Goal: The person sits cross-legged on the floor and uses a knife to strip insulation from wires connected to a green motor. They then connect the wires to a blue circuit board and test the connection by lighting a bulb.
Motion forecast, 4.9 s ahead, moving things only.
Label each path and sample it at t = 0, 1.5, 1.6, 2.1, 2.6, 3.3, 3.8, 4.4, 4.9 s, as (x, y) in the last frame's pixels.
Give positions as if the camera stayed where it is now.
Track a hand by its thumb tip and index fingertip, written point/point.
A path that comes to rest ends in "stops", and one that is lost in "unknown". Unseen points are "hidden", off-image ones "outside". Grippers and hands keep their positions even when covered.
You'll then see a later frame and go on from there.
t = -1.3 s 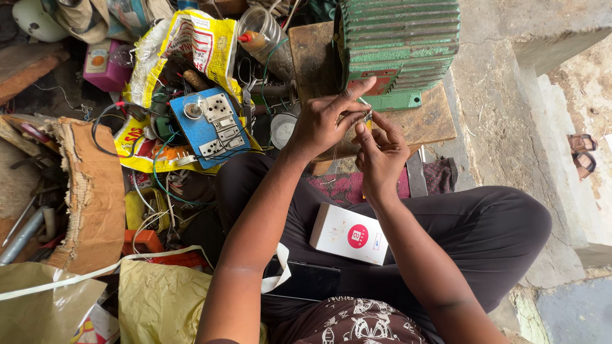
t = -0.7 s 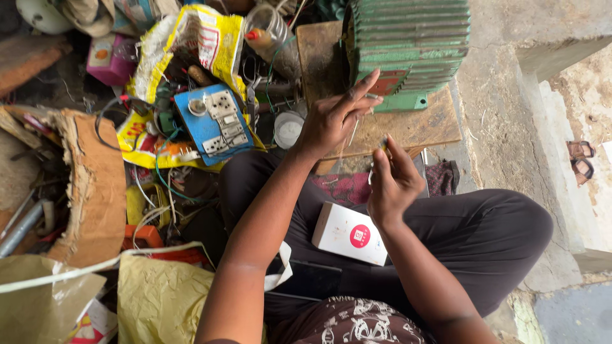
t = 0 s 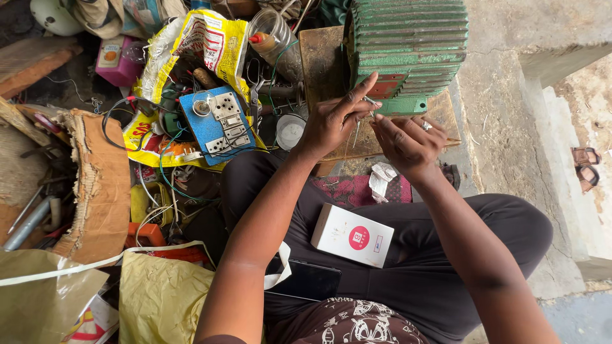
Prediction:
orange hacksaw blade knife: hidden (381, 162) (378, 164) (376, 170) (412, 212) (423, 140) hidden hidden hidden
left hand: (370, 112)/(373, 73) (371, 113)/(369, 75) (371, 113)/(370, 74) (373, 115)/(372, 74) (373, 116)/(372, 78) (373, 114)/(373, 74) (365, 132)/(364, 82) (371, 136)/(373, 133) (380, 142)/(395, 131)
right hand: (375, 126)/(376, 116) (370, 133)/(377, 119) (369, 135)/(376, 120) (374, 136)/(376, 129) (420, 176)/(423, 165) (377, 132)/(389, 130) (418, 169)/(412, 157) (413, 167)/(415, 150) (399, 158)/(403, 150)

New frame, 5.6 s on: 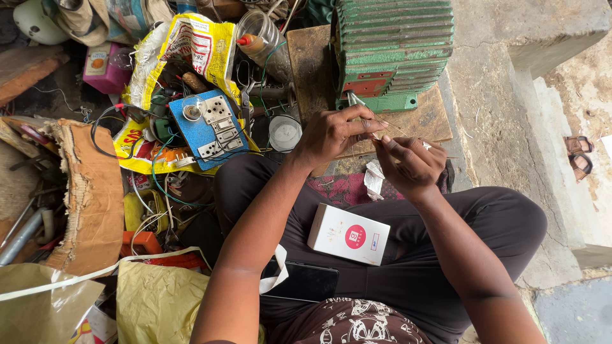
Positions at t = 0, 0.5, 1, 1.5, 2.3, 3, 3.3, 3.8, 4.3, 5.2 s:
orange hacksaw blade knife: hidden (391, 171) (389, 167) (390, 170) (390, 168) (386, 178) (383, 153) (386, 155) (430, 146) (461, 154)
left hand: (374, 138)/(385, 126) (369, 130)/(382, 127) (362, 133)/(382, 129) (366, 149)/(379, 140) (363, 128)/(373, 123) (357, 121)/(368, 113) (352, 121)/(365, 112) (359, 122)/(369, 113) (358, 122)/(365, 115) (339, 130)/(336, 107)
right hand: (378, 139)/(382, 143) (373, 170)/(384, 158) (368, 161)/(378, 150) (368, 167)/(380, 154) (371, 163)/(382, 151) (370, 176)/(399, 148) (374, 147)/(406, 122) (375, 151)/(380, 137) (385, 143)/(398, 124) (423, 134)/(415, 124)

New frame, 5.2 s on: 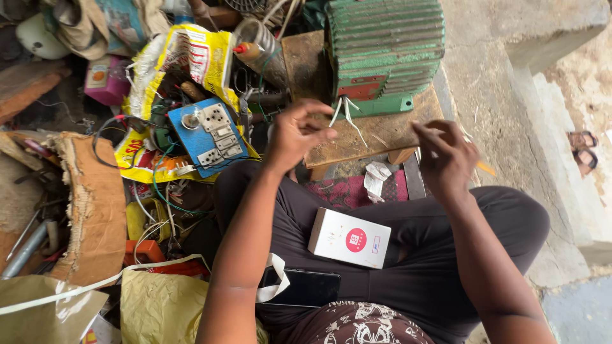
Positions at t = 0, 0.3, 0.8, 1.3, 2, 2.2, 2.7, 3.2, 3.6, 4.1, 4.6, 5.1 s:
orange hacksaw blade knife: (457, 155) (429, 117) (424, 113) stops
black test cable with white plug: hidden hidden hidden hidden hidden hidden hidden hidden (210, 170) (90, 250) (193, 270) (271, 241)
left hand: (335, 134)/(331, 112) (328, 148)/(331, 130) (361, 130)/(345, 107) (359, 127)/(345, 110) (352, 159)/(350, 148) (241, 125)/(251, 122) (204, 179)/(182, 173) (204, 163)/(186, 155) (191, 183)/(158, 183) outside outside (165, 166)/(163, 152)
right hand: (418, 135)/(410, 126) (403, 146)/(385, 135) (372, 158)/(368, 149) (367, 165)/(374, 161) (379, 160)/(378, 160) (360, 203)/(369, 207) (331, 242)/(340, 229) (270, 229)/(266, 211) (236, 142)/(223, 149) (231, 123)/(206, 131) (394, 158)/(378, 154) (423, 163)/(403, 150)

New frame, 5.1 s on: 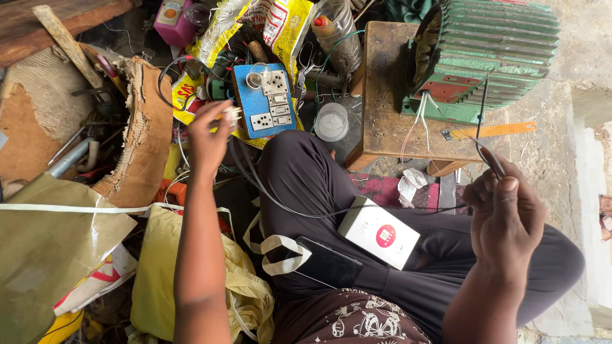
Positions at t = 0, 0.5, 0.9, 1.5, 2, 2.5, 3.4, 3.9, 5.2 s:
black test cable with white plug: (320, 214) (357, 207) (371, 207) (397, 217) (393, 207) (404, 212) (405, 196) stops
left hand: (229, 116)/(231, 102) (269, 129)/(260, 116) (278, 129)/(268, 115) (282, 131)/(266, 105) (429, 216)/(433, 204) (369, 194)/(370, 197) (392, 190)/(384, 195) (392, 191)/(384, 198) (390, 193)/(382, 200)
right hand: (511, 177)/(488, 160) (547, 175)/(526, 167) (555, 176)/(534, 166) (518, 195)/(504, 196) (431, 215)/(434, 213) (485, 234)/(488, 228) (459, 195)/(458, 193) (458, 195)/(457, 192) (454, 203)/(456, 202)

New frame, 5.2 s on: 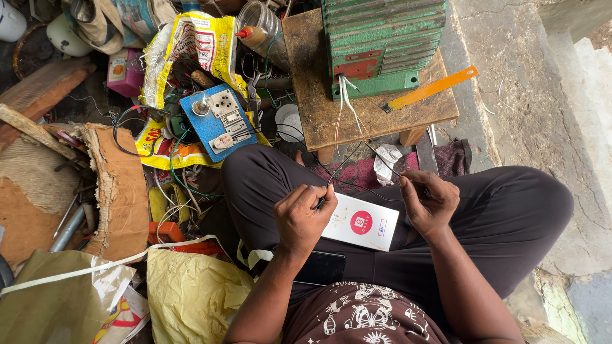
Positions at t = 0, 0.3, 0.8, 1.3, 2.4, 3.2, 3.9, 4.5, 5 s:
black test cable with white plug: (349, 185) (348, 187) (347, 187) (341, 187) (332, 189) (338, 191) (360, 193) (358, 199) (283, 181)
left hand: (330, 187)/(323, 196) (330, 188)/(321, 197) (286, 180)/(284, 184) (195, 101)/(188, 104) (259, 167)/(263, 164) (316, 187)/(317, 184) (376, 209)/(378, 196) (374, 221)/(372, 205) (266, 184)/(265, 174)
right hand: (402, 177)/(404, 175) (406, 175)/(409, 177) (429, 175)/(431, 177) (424, 175)/(426, 176) (409, 180)/(414, 178) (391, 190)/(395, 187) (389, 203)/(388, 197) (383, 202)/(382, 195) (281, 169)/(281, 169)

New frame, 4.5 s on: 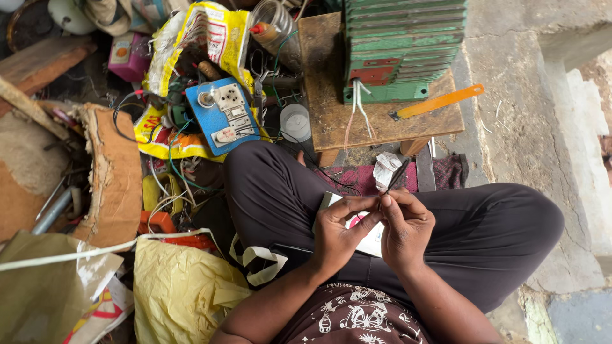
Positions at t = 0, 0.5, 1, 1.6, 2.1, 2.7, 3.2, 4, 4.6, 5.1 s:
black test cable with white plug: (363, 195) (291, 172) (248, 127) (242, 127) (243, 126) (251, 129) (254, 138) (343, 193) (354, 189) (358, 180)
blue socket board with bulb: (222, 116) (222, 116) (225, 115) (222, 112) (187, 126) (188, 120) (193, 123) stops
left hand: (379, 217)/(378, 201) (274, 173)/(273, 164) (214, 151)/(224, 152) (199, 140)/(221, 139) (172, 152)/(195, 152) (197, 154)/(206, 155) (153, 157)/(157, 155) (340, 198)/(343, 189) (342, 198)/(338, 195) (358, 182)/(354, 180)
right hand: (387, 199)/(387, 193) (291, 160)/(290, 160) (245, 122)/(247, 122) (241, 127)/(244, 126) (243, 128)/(244, 128) (251, 131)/(253, 131) (255, 140)/(257, 142) (350, 201)/(351, 198) (405, 184)/(404, 180) (395, 182)/(395, 179)

